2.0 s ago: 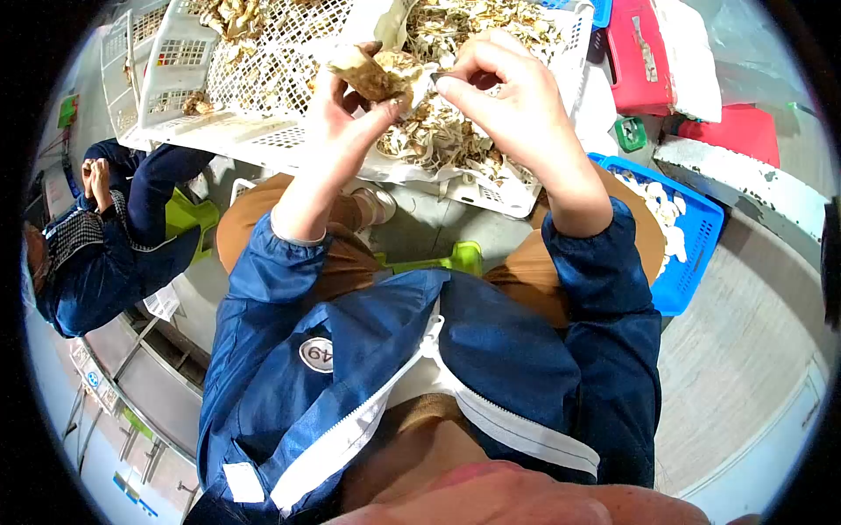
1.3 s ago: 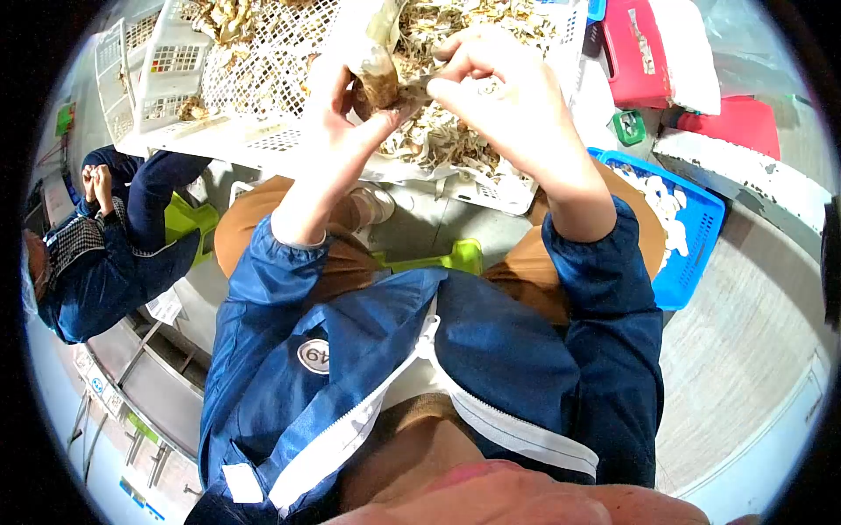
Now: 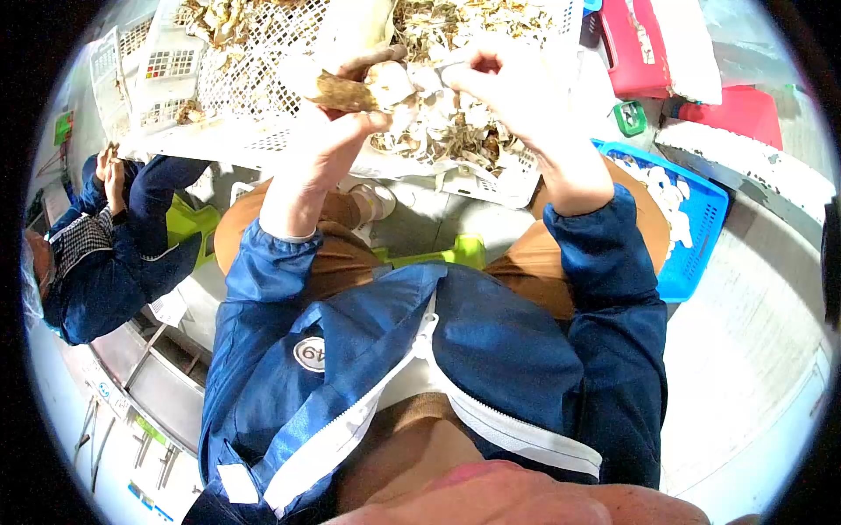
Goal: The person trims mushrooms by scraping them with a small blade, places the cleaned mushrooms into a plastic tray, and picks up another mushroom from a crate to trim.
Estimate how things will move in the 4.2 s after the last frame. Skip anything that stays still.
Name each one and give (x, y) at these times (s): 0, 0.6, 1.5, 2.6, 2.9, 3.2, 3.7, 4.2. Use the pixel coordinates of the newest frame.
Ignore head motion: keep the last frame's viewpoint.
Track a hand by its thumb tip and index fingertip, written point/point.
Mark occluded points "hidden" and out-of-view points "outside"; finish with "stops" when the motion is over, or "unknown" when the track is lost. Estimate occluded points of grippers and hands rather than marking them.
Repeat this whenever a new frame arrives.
mushroom with white cap and brown stem: (361, 89) (365, 85) (359, 85) (385, 93) (399, 117) (403, 128) (406, 130) (401, 136)
small metal blade: (439, 71) (449, 68) (464, 64) (414, 87) (411, 94) (413, 102) (420, 107) (426, 113)
left hand: (386, 116)/(389, 50) (397, 98)/(360, 49) (355, 114)/(372, 42) (397, 103)/(375, 50) (398, 114)/(394, 53) (395, 126)/(411, 67) (392, 134)/(415, 74) (396, 132)/(416, 74)
right hand: (451, 79)/(461, 79) (436, 84)/(448, 79) (473, 63)/(482, 61) (434, 91)/(439, 90) (418, 108)/(431, 99) (423, 111)/(435, 106) (428, 110)/(439, 111) (437, 117)/(444, 118)

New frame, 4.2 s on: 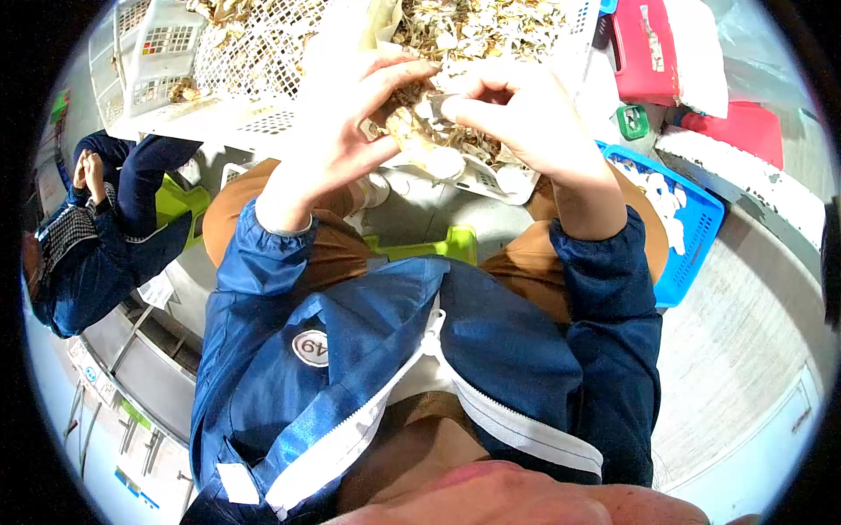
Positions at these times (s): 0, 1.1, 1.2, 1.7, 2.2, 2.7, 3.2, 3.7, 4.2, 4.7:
mushroom with white cap and brown stem: (411, 127) (423, 125) (413, 128) (343, 106) (384, 86) (381, 98) (332, 72) (419, 110) (402, 121) (398, 112)
small metal blade: (440, 105) (438, 95) (446, 96) (457, 93) (434, 91) (434, 87) (443, 76) (451, 93) (462, 82) (465, 75)
left hand: (406, 123)/(434, 64) (402, 124)/(429, 63) (400, 136)/(418, 63) (359, 141)/(361, 35) (399, 107)/(324, 42) (402, 116)/(335, 51) (315, 95)/(369, 39) (401, 122)/(400, 56) (411, 137)/(403, 52) (405, 121)/(386, 34)
right hand: (451, 111)/(458, 112) (454, 105)/(463, 101) (457, 102)/(465, 102) (468, 101)/(477, 100) (449, 106)/(461, 97) (448, 101)/(456, 97) (467, 90)/(480, 84) (472, 104)/(483, 97) (475, 87)/(476, 90) (482, 87)/(499, 81)

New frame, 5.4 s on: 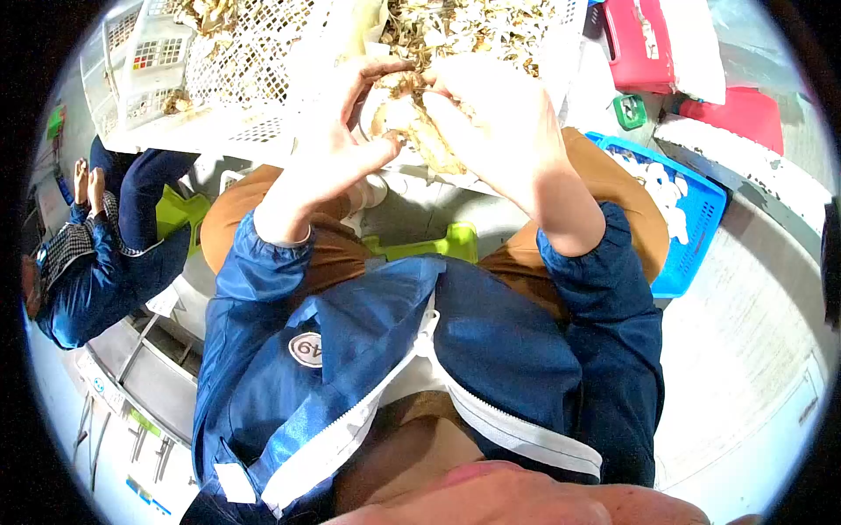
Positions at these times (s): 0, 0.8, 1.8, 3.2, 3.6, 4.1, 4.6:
mushroom with white cap and brown stem: (410, 121) (376, 108) (407, 98) (386, 78) (387, 79) (372, 91) (384, 79)
small metal blade: (451, 66) (456, 67) (428, 77) hidden (426, 66) (451, 45) (419, 87)
left hand: (392, 137)/(403, 65) (368, 123)/(372, 63) (430, 119)/(397, 49) (401, 93)/(380, 36) (406, 101)/(380, 41) (358, 116)/(384, 43) (384, 106)/(381, 38)
right hand: (436, 96)/(443, 91) (466, 71)/(472, 76) (434, 81)/(444, 73) (446, 77)/(449, 66) (441, 79)/(435, 64) (477, 57)/(486, 56) (435, 96)/(433, 80)

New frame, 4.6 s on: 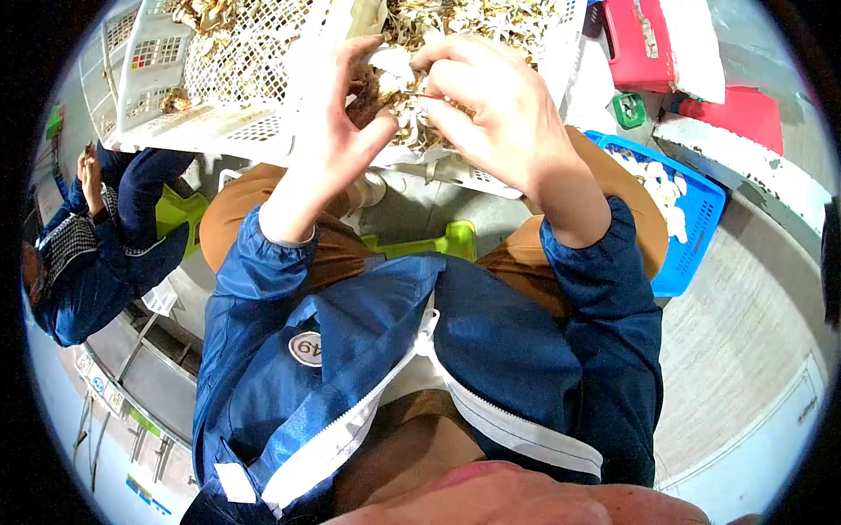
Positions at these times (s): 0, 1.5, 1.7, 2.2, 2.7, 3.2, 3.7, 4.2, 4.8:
mushroom with white cap and brown stem: (381, 84) (384, 114) (369, 101) (373, 44) (385, 76) (379, 73) (390, 80) (384, 80) (395, 86)
small metal blade: (417, 94) (423, 88) (451, 50) (402, 79) (452, 26) (389, 88) (448, 35) (405, 88) (439, 42)
left hand: (381, 112)/(378, 42) (379, 132)/(399, 58) (351, 114)/(385, 49) (349, 53)/(358, 24) (328, 48)/(404, 51) (325, 53)/(390, 36) (350, 64)/(392, 55) (342, 66)/(400, 50) (354, 69)/(411, 59)
right hand: (433, 104)/(431, 88) (444, 97)/(448, 84) (466, 68)/(479, 64) (407, 87)/(417, 82) (456, 45)/(467, 43) (406, 101)/(415, 90) (469, 37)/(472, 36) (417, 98)/(434, 85) (448, 51)/(457, 42)

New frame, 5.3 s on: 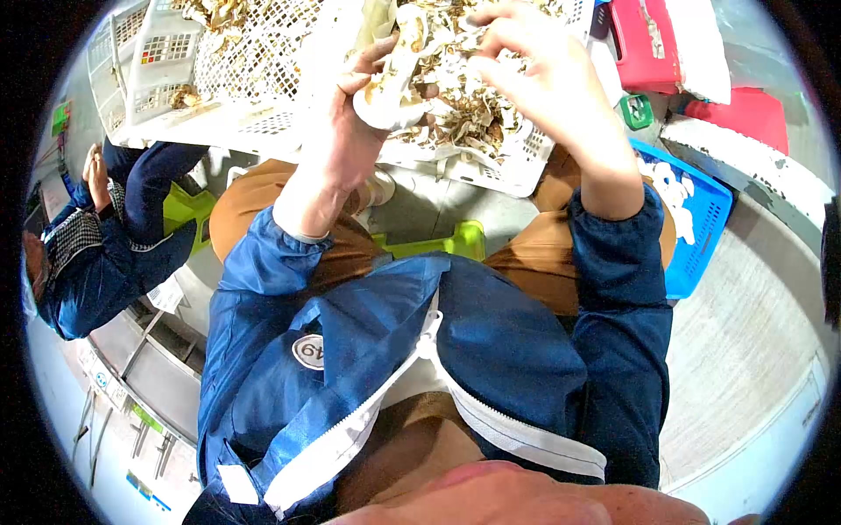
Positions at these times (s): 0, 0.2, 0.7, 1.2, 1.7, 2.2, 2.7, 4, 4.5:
mushroom with white cap and brown stem: (397, 76) (401, 75) (399, 75) (404, 77) (400, 80) (403, 80) (397, 75) (414, 75) (413, 79)
small metal blade: (468, 54) (428, 66) (460, 41) (452, 47) (444, 52) (437, 57) (499, 18) (448, 77) (476, 46)
left hand: (360, 72)/(401, 45) (369, 75)/(401, 41) (350, 55)/(430, 51) (369, 68)/(410, 58) (375, 68)/(405, 51) (371, 67)/(410, 55) (361, 71)/(398, 50) (397, 70)/(413, 45) (394, 70)/(426, 55)
right hand: (486, 54)/(496, 50) (452, 71)/(459, 68) (491, 39)/(496, 34) (433, 95)/(447, 84) (440, 85)/(448, 77) (451, 68)/(454, 57) (529, 25)/(531, 23) (461, 86)/(472, 77) (485, 62)/(496, 52)

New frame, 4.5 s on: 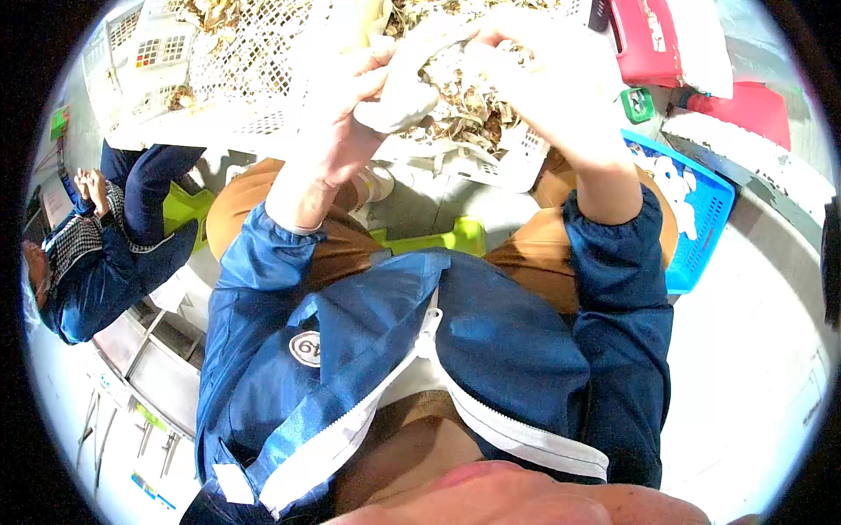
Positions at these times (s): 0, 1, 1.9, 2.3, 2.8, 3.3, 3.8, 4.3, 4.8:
mushroom with white cap and brown stem: (402, 76) (383, 94) (395, 84) (399, 79) (379, 78) (399, 89) (408, 92) (410, 94) (400, 83)
small metal blade: (464, 41) (407, 113) (421, 94) (420, 75) (435, 60) (453, 44) (481, 25) (478, 22) (422, 113)
left hand: (381, 68)/(415, 51) (340, 88)/(391, 77) (369, 73)/(401, 49) (388, 73)/(406, 48) (343, 66)/(401, 66) (354, 72)/(389, 62) (392, 86)/(404, 57) (386, 89)/(419, 71) (379, 72)/(402, 53)
right hand: (474, 57)/(486, 46) (438, 116)/(436, 101) (444, 101)/(440, 89) (440, 88)/(440, 75) (541, 15)/(544, 7) (479, 56)/(488, 49) (490, 40)/(491, 35) (488, 41)/(488, 39) (443, 118)/(448, 98)

